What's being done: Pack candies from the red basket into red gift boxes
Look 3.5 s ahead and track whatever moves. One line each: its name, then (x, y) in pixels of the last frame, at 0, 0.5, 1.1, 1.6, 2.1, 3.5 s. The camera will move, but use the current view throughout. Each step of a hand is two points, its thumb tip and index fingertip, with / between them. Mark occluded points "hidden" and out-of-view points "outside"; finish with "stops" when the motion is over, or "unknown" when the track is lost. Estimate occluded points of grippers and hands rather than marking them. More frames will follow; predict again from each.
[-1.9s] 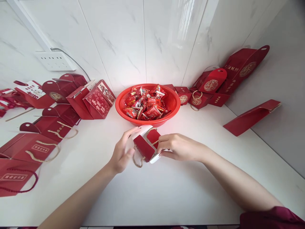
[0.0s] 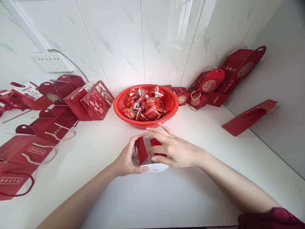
small red gift box with rope handles and white interior: (151, 153) (154, 153) (155, 158) (152, 151) (152, 150) (149, 150)
left hand: (148, 169)/(144, 136) (148, 168)/(144, 136) (146, 181)/(148, 146) (136, 151)/(134, 153) (142, 154)/(139, 152) (151, 168)/(138, 130)
right hand: (154, 160)/(154, 157) (158, 145)/(170, 149) (164, 142)/(171, 155) (162, 143)/(171, 156) (158, 141)/(170, 153) (161, 156)/(149, 130)

